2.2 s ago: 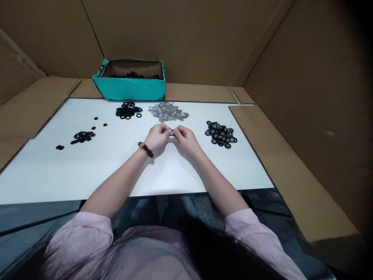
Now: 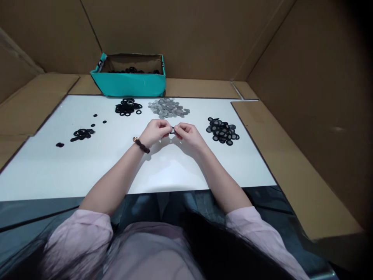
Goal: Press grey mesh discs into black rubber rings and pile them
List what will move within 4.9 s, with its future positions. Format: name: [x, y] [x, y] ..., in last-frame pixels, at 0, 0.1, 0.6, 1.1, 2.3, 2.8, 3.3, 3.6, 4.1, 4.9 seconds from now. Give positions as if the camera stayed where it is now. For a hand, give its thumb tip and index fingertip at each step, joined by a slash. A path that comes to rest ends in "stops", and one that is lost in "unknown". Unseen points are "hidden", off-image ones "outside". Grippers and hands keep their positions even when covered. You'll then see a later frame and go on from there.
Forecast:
right hand: [171, 124]/[177, 134] [172, 123]/[177, 134] [170, 129]/[177, 137] [172, 124]/[177, 133] [173, 126]/[175, 128] [171, 129]/[172, 124] [173, 127]/[173, 124] [173, 128]/[170, 128] [173, 124]/[174, 124] [174, 132]/[170, 129]

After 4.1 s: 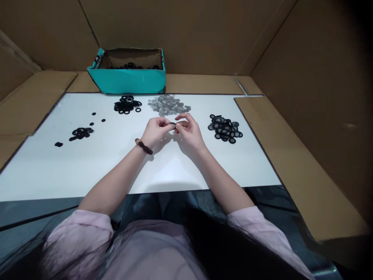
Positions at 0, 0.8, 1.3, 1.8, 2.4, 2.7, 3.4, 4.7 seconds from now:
black rubber ring with mesh insert: [173, 126] [175, 130] [172, 131] [174, 129] [172, 126] [172, 125] [203, 125] hidden
black rubber ring: hidden hidden hidden hidden hidden hidden [137, 105] [169, 116]
left hand: [174, 127]/[170, 130] [174, 132]/[173, 135] [174, 133]/[170, 134] [175, 131]/[170, 133] [172, 129]/[170, 131] [173, 129]/[172, 132] [141, 110]/[142, 111] [164, 115]/[168, 113]
right hand: [173, 122]/[174, 121] [175, 130]/[170, 127] [174, 129]/[172, 126] [172, 127]/[174, 126] [170, 132]/[169, 124] [171, 132]/[170, 126] [205, 126]/[200, 122] [167, 117]/[170, 119]

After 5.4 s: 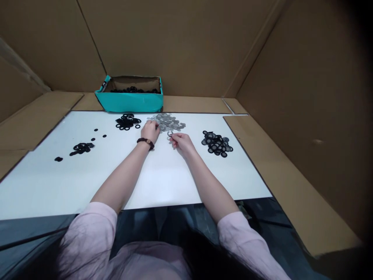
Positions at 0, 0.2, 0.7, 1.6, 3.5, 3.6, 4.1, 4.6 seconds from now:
black rubber ring: [170, 133] [171, 134] [167, 135] [169, 137] [167, 148] [168, 145] [166, 142] [166, 142]
grey mesh disc: [158, 125] [158, 125] [163, 132] [166, 134] hidden [167, 145] stops
left hand: [158, 128]/[158, 127] [158, 128]/[159, 127] [162, 134]/[163, 134] [164, 136]/[166, 135] [166, 146]/[166, 150] [166, 145]/[167, 150] [164, 141]/[165, 145] [163, 142]/[162, 145]
right hand: [170, 136]/[170, 137] [172, 136]/[171, 136] [168, 137]/[168, 138] [167, 138]/[171, 136] [166, 146]/[169, 148] [166, 145]/[170, 148] stops

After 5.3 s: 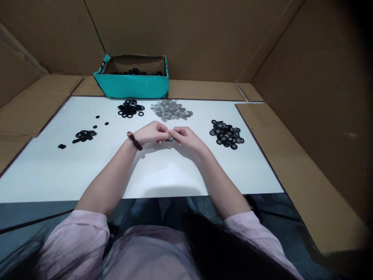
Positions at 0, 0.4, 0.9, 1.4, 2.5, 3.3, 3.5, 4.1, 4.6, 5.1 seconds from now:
black rubber ring: [171, 138] [172, 131] [171, 133] [171, 130] [171, 128] [172, 128] [174, 129] [172, 126] [174, 131] [174, 131]
grey mesh disc: [171, 139] [172, 131] [171, 133] [171, 130] [171, 128] [172, 129] [174, 130] [172, 126] [174, 131] [174, 131]
left hand: [169, 139]/[167, 143] [169, 131]/[169, 134] [169, 134]/[168, 137] [169, 132]/[168, 134] [170, 130]/[170, 131] [172, 131]/[169, 133] [174, 132]/[170, 133] [173, 128]/[171, 131] [174, 130]/[172, 133] [174, 134]/[171, 136]
right hand: [170, 131]/[176, 139] [172, 126]/[176, 135] [173, 127]/[177, 136] [173, 127]/[177, 133] [172, 128]/[168, 126] [169, 134]/[167, 126] [171, 133]/[167, 127] [174, 128]/[172, 123] [174, 131]/[169, 127] [175, 131]/[169, 131]

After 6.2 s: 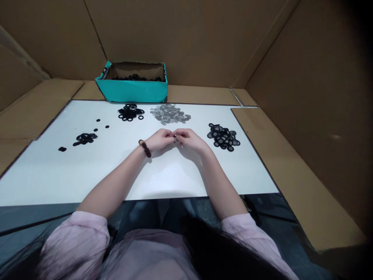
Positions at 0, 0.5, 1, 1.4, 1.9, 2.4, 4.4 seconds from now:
black rubber ring: [175, 138] [217, 138] hidden hidden hidden hidden hidden
black rubber ring: hidden hidden [120, 115] [147, 117] [177, 129] [176, 128] [174, 137]
grey mesh disc: hidden hidden hidden hidden hidden [157, 115] [173, 136]
left hand: [176, 142]/[171, 143] [128, 119]/[125, 116] [124, 121]/[126, 119] [148, 120]/[146, 110] [156, 117]/[158, 116] [157, 118]/[158, 117] [172, 133]/[173, 136]
right hand: [177, 139]/[170, 139] [216, 138]/[212, 137] [192, 128]/[190, 129] [170, 130]/[170, 133] [175, 127]/[178, 130] [174, 126]/[177, 130] [173, 135]/[176, 138]

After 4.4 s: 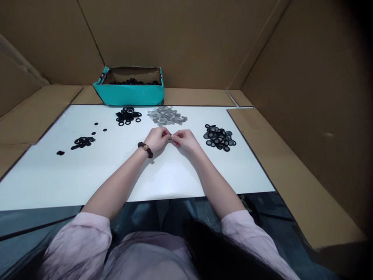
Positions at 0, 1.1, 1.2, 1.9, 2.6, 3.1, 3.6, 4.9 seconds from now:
left hand: [169, 135]/[170, 138] [169, 140]/[167, 143] [169, 139]/[168, 141] [171, 143]/[169, 145] [171, 134]/[168, 139] [171, 137]/[168, 140] [171, 138]/[169, 140] [173, 132]/[169, 136]
right hand: [170, 137]/[173, 139] [167, 136]/[173, 141] [168, 137]/[175, 140] [169, 140]/[174, 144] [171, 133]/[177, 138] [168, 131]/[179, 141] [170, 134]/[177, 140] [171, 128]/[174, 135]

